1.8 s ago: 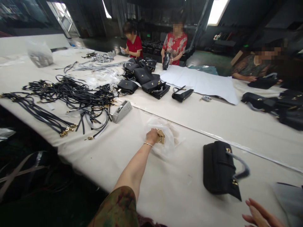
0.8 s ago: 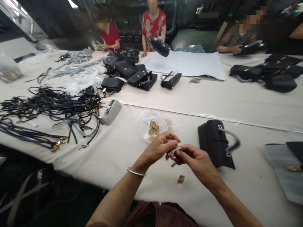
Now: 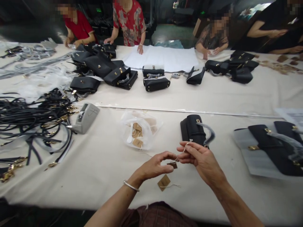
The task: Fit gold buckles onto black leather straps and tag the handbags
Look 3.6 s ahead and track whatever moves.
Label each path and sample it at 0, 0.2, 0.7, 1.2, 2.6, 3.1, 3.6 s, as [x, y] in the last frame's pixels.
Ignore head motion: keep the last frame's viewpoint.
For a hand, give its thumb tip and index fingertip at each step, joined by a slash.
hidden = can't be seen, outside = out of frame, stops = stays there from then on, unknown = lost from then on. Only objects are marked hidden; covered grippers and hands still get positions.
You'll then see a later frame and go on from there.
brown paper tag with string: [172, 165] [177, 169] [188, 179] [200, 190] hidden [203, 151] [197, 148]
left hand: [176, 170]/[179, 160] [189, 161]/[188, 157] [190, 163]/[192, 166] [211, 174]/[208, 176] [200, 139]/[198, 140] [200, 150]/[197, 152] [196, 156]/[204, 154]
right hand: [185, 145]/[181, 145] [187, 150]/[182, 147] [198, 164]/[193, 161] [230, 168]/[224, 168] unknown

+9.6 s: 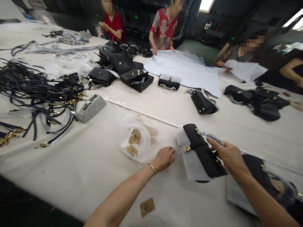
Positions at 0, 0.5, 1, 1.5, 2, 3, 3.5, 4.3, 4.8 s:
black handbag with wrapped handle: [203, 152] [204, 178] [204, 178] [204, 178] [204, 178] [205, 181] outside outside outside
brown paper tag with string: [147, 207] [150, 205] [161, 221] [161, 210] [161, 197] [188, 220] outside outside outside
left hand: [174, 160]/[175, 154] [146, 219]/[147, 204] outside/[155, 220] [168, 215]/[166, 205] [164, 196]/[158, 192] [216, 176]/[211, 167] [203, 204]/[208, 213] [193, 206]/[190, 208] [190, 226]/[186, 214]

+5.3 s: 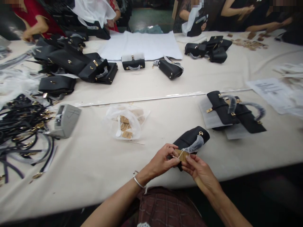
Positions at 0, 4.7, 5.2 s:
black handbag with wrapped handle: [133, 62] [171, 122] [172, 125]
left hand: [180, 162]/[179, 161] [144, 145]/[147, 140] [121, 132]/[123, 127]
right hand: [186, 156]/[188, 157] [178, 113]/[177, 113] unknown

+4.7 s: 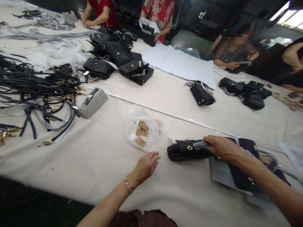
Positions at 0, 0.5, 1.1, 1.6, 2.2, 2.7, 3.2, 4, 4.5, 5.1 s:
black handbag with wrapped handle: [190, 150] [191, 154] [192, 159] stops
brown paper tag with string: hidden hidden [142, 145] [148, 167] [152, 179] [179, 193] [191, 200] [210, 210] hidden hidden
left hand: [155, 162]/[160, 158] [137, 136]/[141, 133] [142, 146]/[145, 146] [155, 168]/[151, 165] [164, 179]/[158, 170] [176, 204]/[185, 188] [178, 201]/[179, 205] [191, 178]/[192, 176] [201, 168]/[205, 168] [200, 172]/[195, 171]

